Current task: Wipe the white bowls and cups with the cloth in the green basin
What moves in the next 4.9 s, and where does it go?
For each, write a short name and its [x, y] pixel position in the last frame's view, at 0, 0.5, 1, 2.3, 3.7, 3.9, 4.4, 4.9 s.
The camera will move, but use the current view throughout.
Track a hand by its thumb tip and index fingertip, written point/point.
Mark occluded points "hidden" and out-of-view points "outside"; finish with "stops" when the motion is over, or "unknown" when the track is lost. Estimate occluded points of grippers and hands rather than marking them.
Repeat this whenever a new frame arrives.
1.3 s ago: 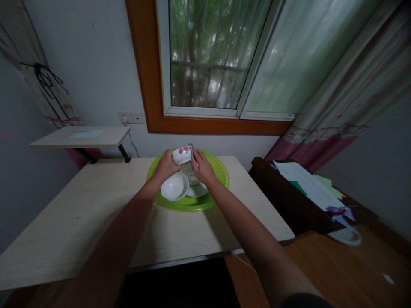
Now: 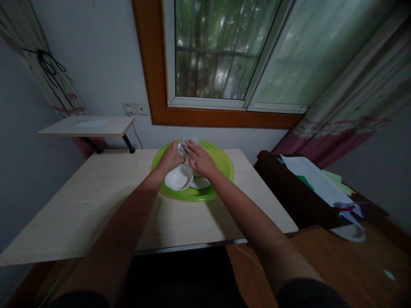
white bowl with pink flowers: [182, 151] [183, 151] [186, 149] [182, 145] [190, 148] [189, 148] [184, 146] [187, 142]
gray cloth: [189, 141] [191, 142] [195, 142] [191, 139] [200, 146] [198, 146] [193, 141] [196, 147]
left hand: [183, 158]/[180, 149] [183, 158]/[181, 151] [183, 160]/[182, 151] [185, 156]/[178, 147] [187, 158]/[184, 144] [186, 158]/[185, 145] [184, 154]/[181, 143] [184, 152]/[179, 141]
right hand: [188, 158]/[182, 146] [190, 157]/[183, 145] [197, 149]/[193, 139] [191, 154]/[186, 142] [190, 156]/[196, 138] [192, 155]/[194, 138] [191, 155]/[185, 143] [198, 149]/[196, 137]

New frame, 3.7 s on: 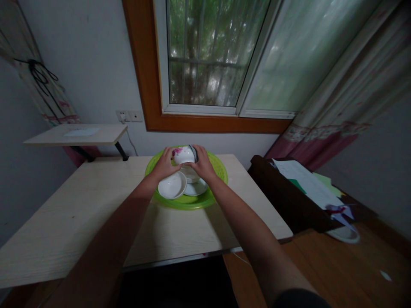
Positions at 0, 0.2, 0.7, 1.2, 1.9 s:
gray cloth: [194, 153] [191, 152] [186, 148] [189, 154] [196, 155]
right hand: [184, 163]/[190, 145] [186, 162]/[188, 145] [184, 162]/[178, 150] [191, 156]/[190, 144] [189, 157]/[193, 145]

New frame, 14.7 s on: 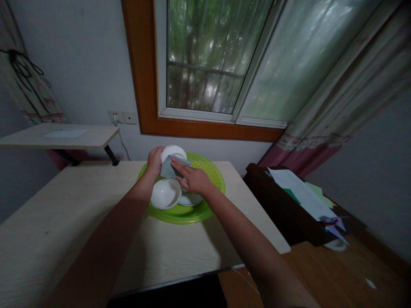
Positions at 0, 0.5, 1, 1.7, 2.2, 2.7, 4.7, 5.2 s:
right hand: [177, 179]/[171, 162] [183, 176]/[176, 165] [180, 177]/[172, 160] [183, 172]/[182, 153] [178, 180]/[171, 163] [180, 174]/[175, 158] [181, 183]/[167, 172] [179, 181]/[167, 167]

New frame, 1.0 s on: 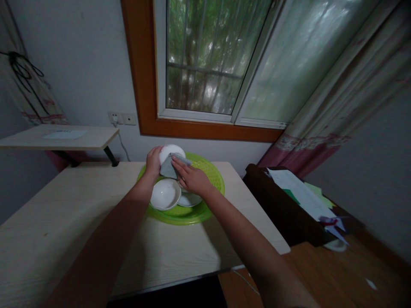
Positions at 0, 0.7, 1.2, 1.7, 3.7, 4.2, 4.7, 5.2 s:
right hand: [180, 178]/[172, 161] [183, 173]/[181, 154] [177, 181]/[170, 164] [179, 175]/[174, 158] [180, 184]/[167, 173] [179, 182]/[166, 168] [177, 178]/[170, 163] [177, 181]/[167, 170]

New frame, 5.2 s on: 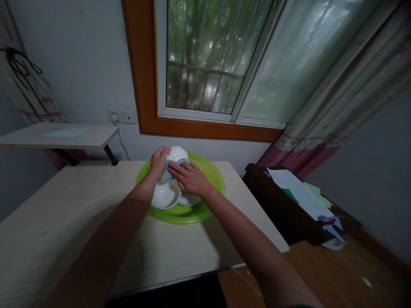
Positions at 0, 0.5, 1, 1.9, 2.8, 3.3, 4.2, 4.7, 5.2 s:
white bowl with pink flowers: [177, 157] [176, 158] [177, 161] hidden [186, 155] [186, 155] [178, 148] stops
gray cloth: [172, 168] [175, 164] [177, 163] [183, 166] [195, 160] [194, 158] [193, 158] [192, 157] [186, 156]
right hand: [177, 181]/[167, 169] [181, 172]/[175, 158] [179, 173]/[173, 161] [180, 171]/[188, 156] [194, 161]/[199, 150] [196, 161]/[196, 147] [196, 162]/[193, 153] [196, 163]/[191, 150] [190, 168]/[184, 152]

